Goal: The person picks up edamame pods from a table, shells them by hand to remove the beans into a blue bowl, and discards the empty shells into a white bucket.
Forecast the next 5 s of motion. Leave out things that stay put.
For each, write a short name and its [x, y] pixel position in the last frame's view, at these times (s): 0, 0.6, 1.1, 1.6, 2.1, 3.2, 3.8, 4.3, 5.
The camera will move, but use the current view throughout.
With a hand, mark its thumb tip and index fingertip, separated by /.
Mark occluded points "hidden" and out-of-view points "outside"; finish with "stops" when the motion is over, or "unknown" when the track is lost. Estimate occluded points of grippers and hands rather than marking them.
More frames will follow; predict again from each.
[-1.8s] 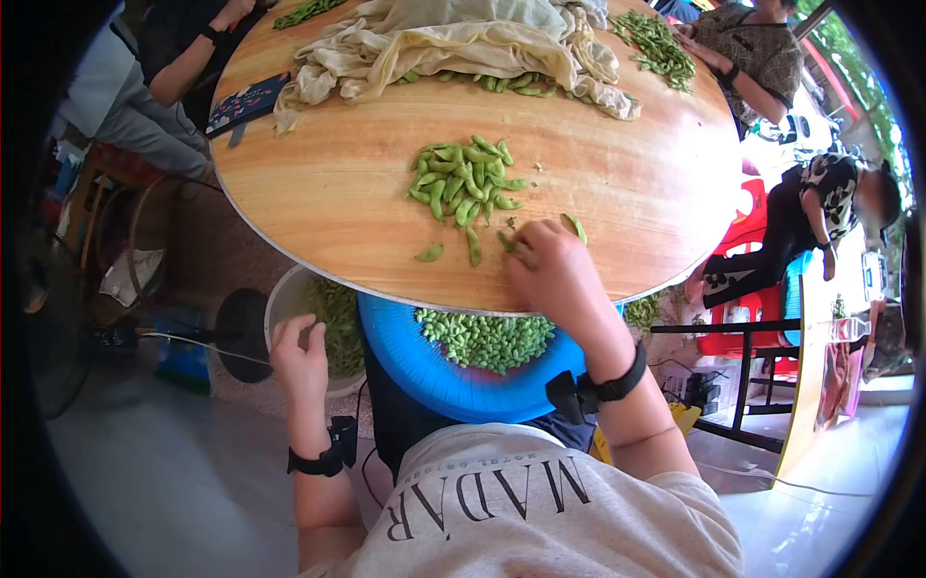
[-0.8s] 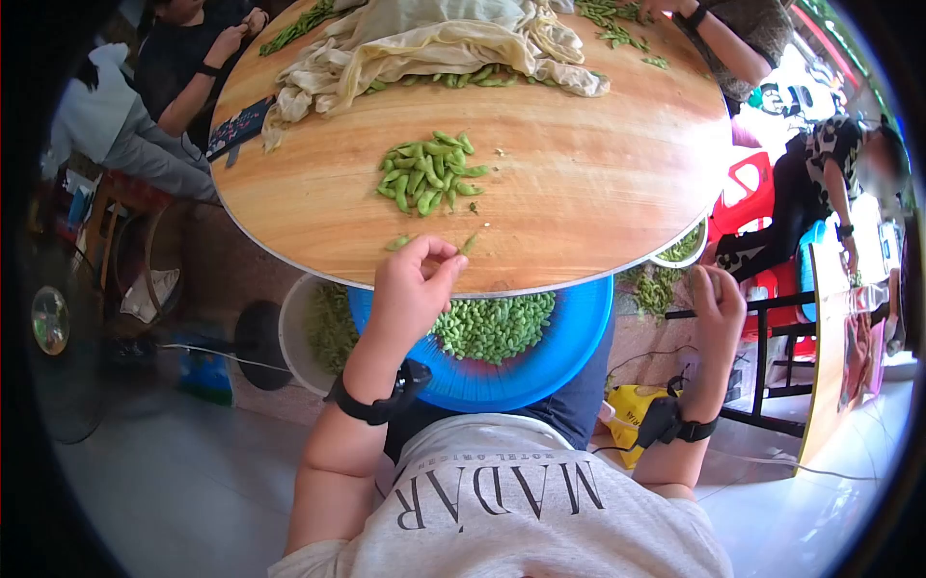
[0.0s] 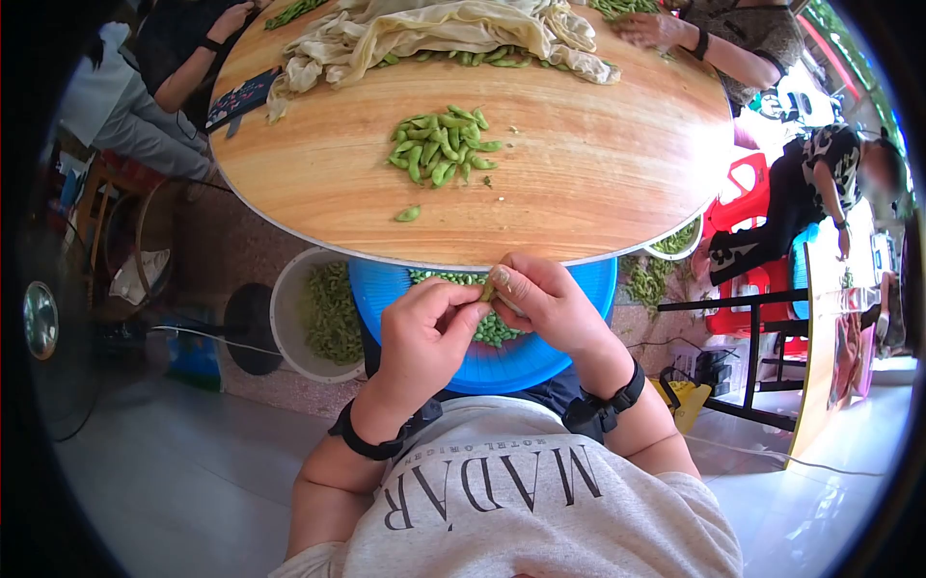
short green edamame pod: [408, 215] [408, 215] [408, 215] [408, 215] [439, 227] [475, 221] [508, 267] [512, 273] [494, 312]
left hand: [477, 303]/[476, 294] [464, 298]/[470, 297] [473, 314]/[479, 307] [327, 303]/[322, 293] [429, 230]/[426, 222] [458, 229]/[467, 207] [498, 288]/[497, 273] [511, 286]/[508, 277] [488, 303]/[492, 314]
right hand: [497, 268]/[499, 299] [487, 314]/[492, 310] [485, 314]/[484, 301] [505, 316]/[494, 293] [518, 282]/[510, 278] [499, 224]/[492, 209] [529, 247]/[522, 291] [522, 258]/[525, 292] [498, 318]/[501, 302]

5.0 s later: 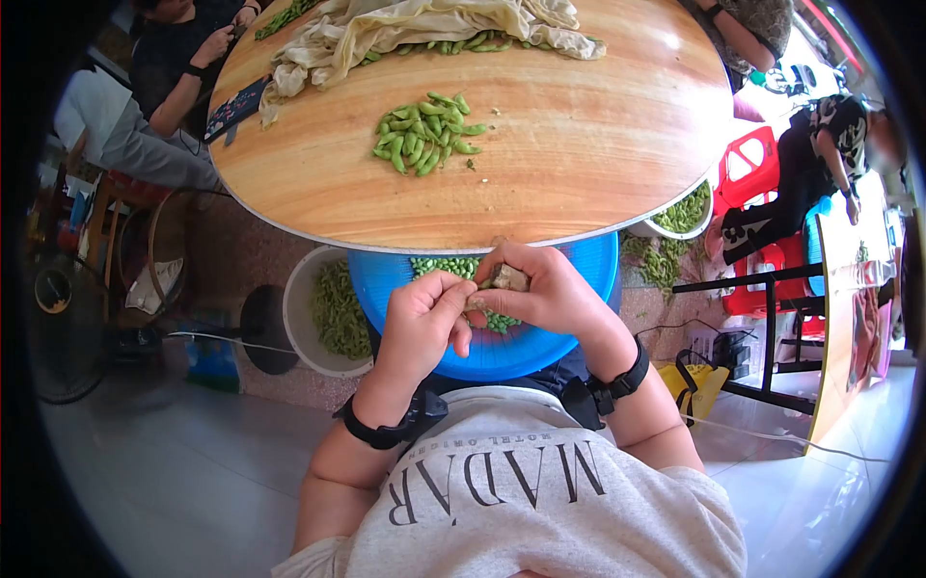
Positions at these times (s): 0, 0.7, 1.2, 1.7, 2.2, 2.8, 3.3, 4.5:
short green edamame pod: [479, 293] [477, 320] [475, 316] [461, 303] [448, 303] [445, 300] [455, 309] hidden
left hand: [471, 285]/[478, 296] [463, 317]/[469, 311] [466, 310]/[468, 307] [457, 306]/[454, 287] [442, 302]/[440, 280] [441, 302]/[432, 283] [450, 313]/[448, 297] [434, 215]/[422, 190]
right hand: [480, 299]/[484, 283] [491, 303]/[484, 313] [488, 308]/[480, 307] [470, 314]/[474, 297] [452, 314]/[456, 296] [454, 309]/[459, 293] [466, 318]/[468, 303] [445, 182]/[442, 187]

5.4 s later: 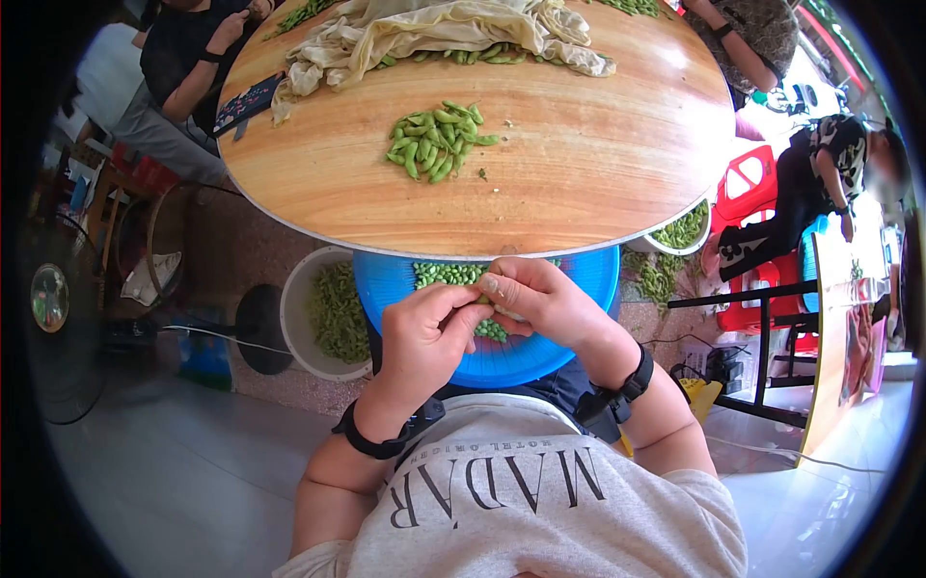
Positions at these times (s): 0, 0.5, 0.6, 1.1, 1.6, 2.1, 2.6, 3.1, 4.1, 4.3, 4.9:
green edamame pod: [483, 293] [476, 329] [471, 332] [455, 320] hidden hidden hidden hidden hidden hidden hidden
green edamame pod: hidden hidden hidden hidden [471, 158] [466, 229] [492, 277] [492, 286] [479, 314] [484, 322] [466, 299]
left hand: [483, 305]/[484, 297] [461, 306]/[470, 314] [458, 311]/[462, 322] [440, 319]/[446, 325] [378, 270]/[380, 256] [469, 240]/[474, 231] [491, 293]/[489, 273] [492, 291]/[493, 287] [476, 321]/[483, 322] [473, 325]/[477, 326] [474, 309]/[460, 300]
right hand: [487, 278]/[485, 305] [469, 331]/[487, 309] [472, 335]/[483, 312] [469, 326]/[467, 309] [481, 171]/[498, 172] [504, 249]/[499, 241] [501, 260]/[497, 293] [496, 273]/[499, 294] [494, 315]/[490, 305] [489, 326]/[487, 312] [456, 205]/[469, 189]

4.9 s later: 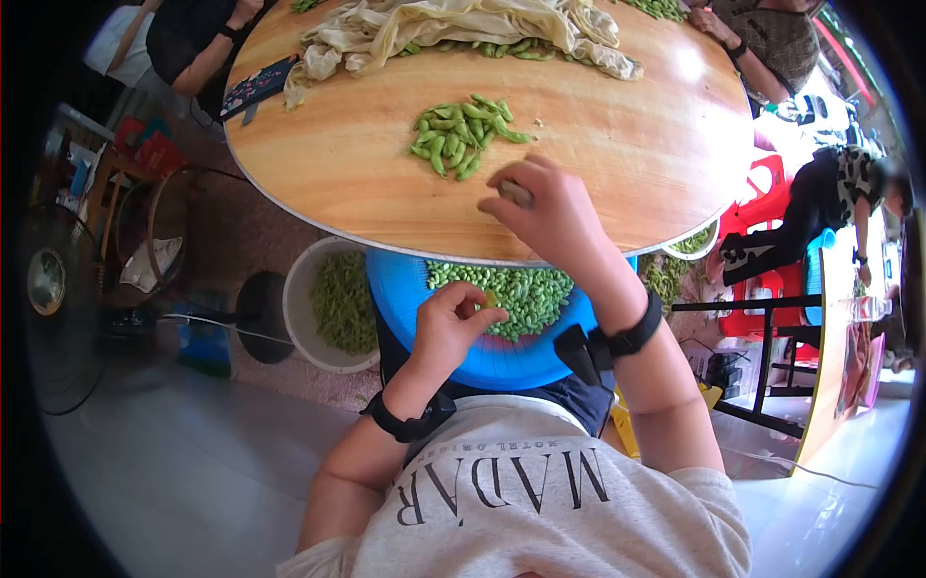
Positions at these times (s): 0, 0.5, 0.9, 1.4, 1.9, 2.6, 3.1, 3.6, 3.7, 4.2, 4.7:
green edamame pod: [489, 302] [414, 282] hidden hidden hidden hidden hidden hidden hidden hidden hidden
green edamame pod: hidden hidden [480, 240] [514, 296] [522, 295] [505, 314] [495, 323] [482, 319] [482, 329] [454, 321] [403, 312]
left hand: [496, 313]/[483, 303] [410, 286]/[417, 277] [427, 286]/[403, 244] [512, 311]/[509, 294] [518, 309]/[521, 306] [495, 315]/[496, 330] [492, 318]/[497, 326] [488, 328]/[491, 334] [482, 336]/[482, 339] [455, 325]/[456, 327] [398, 317]/[398, 316]
right hand: [490, 207]/[503, 191] [474, 166]/[487, 156] [496, 229]/[495, 238] [534, 276]/[525, 311] [533, 287]/[527, 310] [507, 328]/[507, 316] [494, 310]/[506, 306] [502, 334]/[500, 327] [504, 336]/[501, 331] [472, 335]/[472, 317] [500, 340]/[492, 317]

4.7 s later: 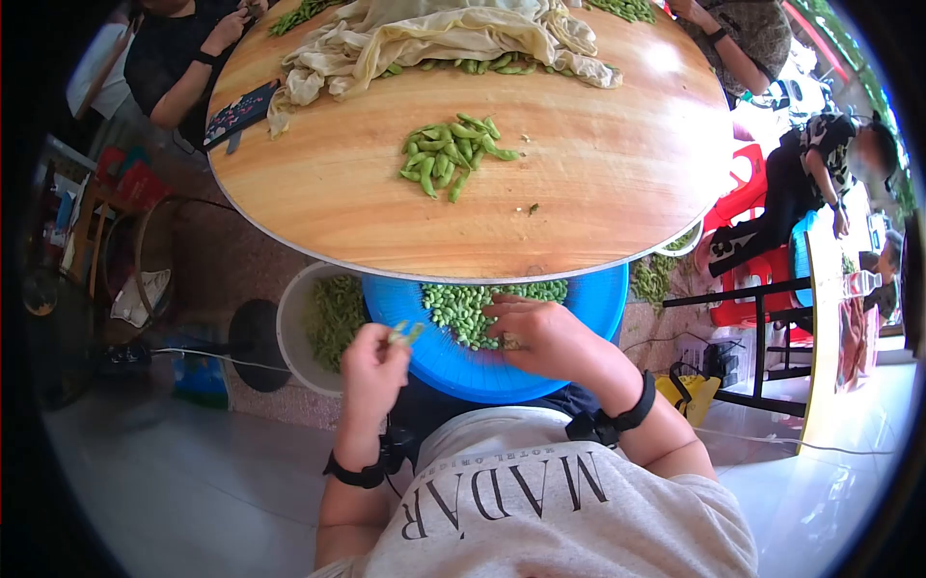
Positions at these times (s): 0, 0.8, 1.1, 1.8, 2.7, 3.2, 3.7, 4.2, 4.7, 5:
green edamame pod: [457, 188] [457, 188] [457, 188] [530, 265] [511, 296] [503, 307] [498, 323] [413, 334] hidden hidden
green edamame pod: [501, 153] [501, 153] [501, 153] [501, 153] [501, 153] [501, 153] [501, 153] [501, 153] [499, 169] [476, 174]
left hand: [401, 341]/[400, 340] [318, 373]/[308, 363] [372, 272]/[376, 248] [547, 275]/[538, 267] [514, 315]/[510, 309] [498, 302]/[506, 314] [495, 333]/[508, 332] [406, 337]/[417, 327] [413, 292]/[413, 270] [394, 271]/[399, 268]
right hand: [505, 355]/[495, 334] [562, 266]/[579, 207] [709, 264]/[720, 252] [576, 248]/[560, 284] [528, 296]/[530, 320] [523, 320]/[526, 325] [513, 342]/[511, 317] [534, 340]/[520, 331] [515, 174]/[512, 163] [479, 187]/[480, 175]

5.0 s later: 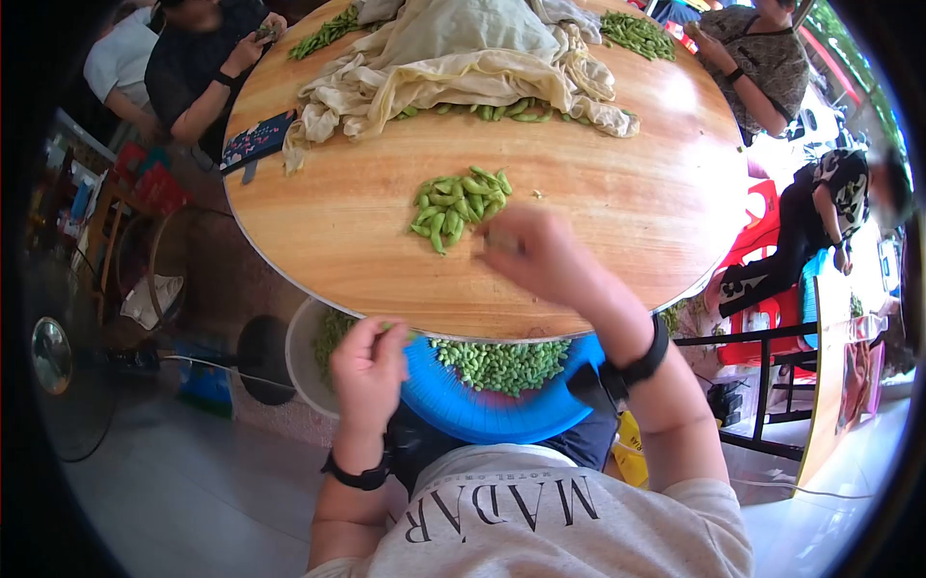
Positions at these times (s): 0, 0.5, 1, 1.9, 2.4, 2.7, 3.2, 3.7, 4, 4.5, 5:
green edamame pod: [485, 236] [468, 275] [503, 364] [509, 371] [506, 370] [497, 372] [469, 387] hidden hidden hidden hidden
green edamame pod: hidden hidden hidden hidden hidden hidden hidden [502, 178] [467, 272] [517, 346] [523, 351]
left hand: [400, 328]/[404, 326] [431, 337]/[416, 293] [495, 382]/[500, 363] [500, 384]/[501, 377] [499, 379]/[506, 376] [485, 366]/[497, 375] [467, 391]/[466, 382] [400, 344]/[404, 327] [476, 287]/[485, 273] [509, 361]/[508, 343] [518, 362]/[514, 348]
right hand: [485, 256]/[487, 241] [470, 286]/[469, 275] [535, 345]/[514, 382] [511, 369]/[513, 386] [509, 374]/[519, 385] [503, 391]/[510, 389] [509, 409]/[510, 390] [498, 181]/[513, 180] [495, 305]/[498, 289] [532, 322]/[531, 363] [535, 339]/[537, 369]

